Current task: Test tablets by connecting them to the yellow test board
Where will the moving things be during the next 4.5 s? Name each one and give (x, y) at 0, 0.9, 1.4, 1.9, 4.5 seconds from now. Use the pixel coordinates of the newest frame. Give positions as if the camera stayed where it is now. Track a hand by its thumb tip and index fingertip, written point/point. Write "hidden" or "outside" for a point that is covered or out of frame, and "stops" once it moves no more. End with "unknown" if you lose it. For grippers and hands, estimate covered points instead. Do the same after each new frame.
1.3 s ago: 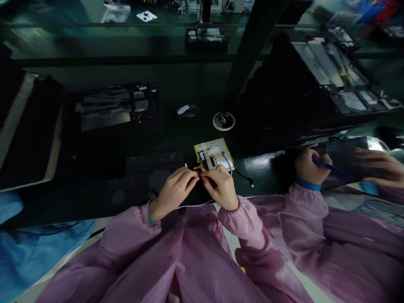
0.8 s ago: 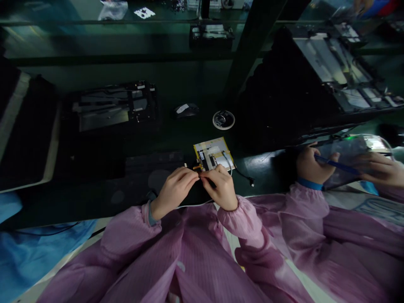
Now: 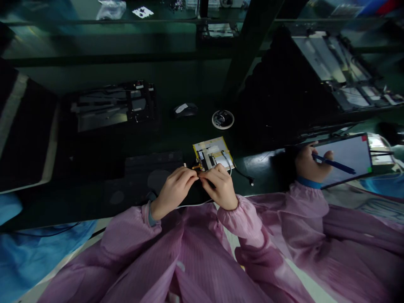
left hand: (196, 177)/(197, 178) (197, 179)/(199, 180) (195, 180)/(199, 181) (195, 183)/(197, 185) (105, 174)/(114, 174)
right hand: (202, 178)/(196, 178) (201, 179)/(197, 182) (215, 152)/(212, 147) (215, 152)/(210, 146) unknown

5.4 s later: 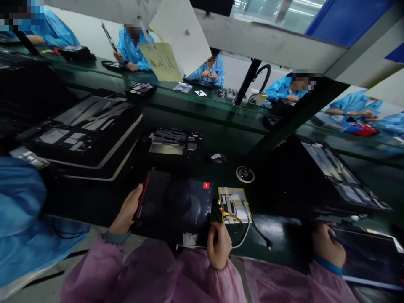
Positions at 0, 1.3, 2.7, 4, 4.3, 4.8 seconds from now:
black tablet: (175, 205) (174, 203) (174, 203) (168, 203) (165, 203) (169, 202)
white cable: (244, 237) (244, 237) (244, 237) (220, 254) (219, 251) (222, 247)
left hand: (143, 184)/(148, 188) (144, 182)/(148, 187) (143, 183)/(148, 187) (142, 187)/(144, 190) (139, 187)/(140, 189) (140, 186)/(143, 187)
right hand: (215, 229)/(210, 225) (203, 236)/(200, 222) (173, 235)/(172, 221) (215, 207)/(214, 205) (214, 206)/(213, 205) (213, 204)/(211, 204)

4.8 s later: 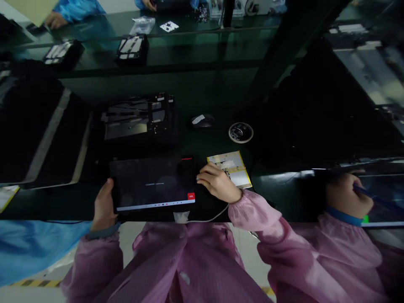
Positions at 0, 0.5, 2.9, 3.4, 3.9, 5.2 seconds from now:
white cable: (218, 215) (217, 216) (209, 223) stops
black cable: hidden hidden (241, 181) (239, 182) (231, 183) (210, 177)
right hand: (197, 180)/(195, 180) (199, 180)/(197, 177) (201, 178)/(208, 185) (200, 180)/(206, 186) (203, 180)/(201, 169) (196, 177)/(196, 174)

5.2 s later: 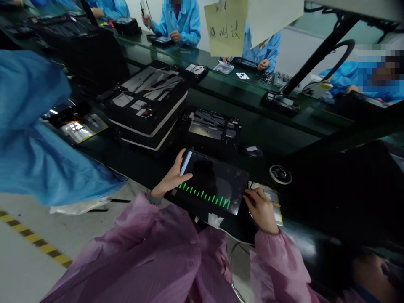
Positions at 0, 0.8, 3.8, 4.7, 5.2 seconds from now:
clear protective film: hidden hidden (209, 180) (230, 207) (222, 209)
left hand: (192, 174)/(185, 149) (194, 175)/(188, 149) (182, 158)/(183, 156) (178, 152)/(185, 158) (177, 153)/(184, 157)
right hand: (245, 195)/(242, 192) (246, 196)/(242, 193) (208, 168)/(208, 160) (277, 268)/(273, 269) (255, 231)/(249, 234)

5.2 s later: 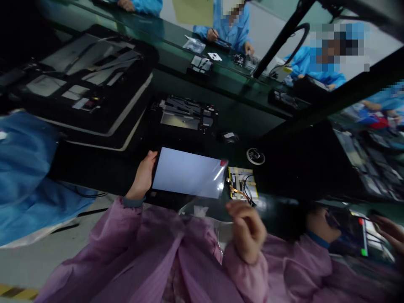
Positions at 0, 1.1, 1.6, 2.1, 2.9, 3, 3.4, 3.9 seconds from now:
right hand: (238, 217)/(233, 221) (245, 182)/(243, 176) (264, 203)/(255, 194) (249, 207)/(245, 209) (244, 184)/(241, 185) (236, 184)/(235, 184) (233, 184)/(234, 181) (220, 177)/(221, 169)

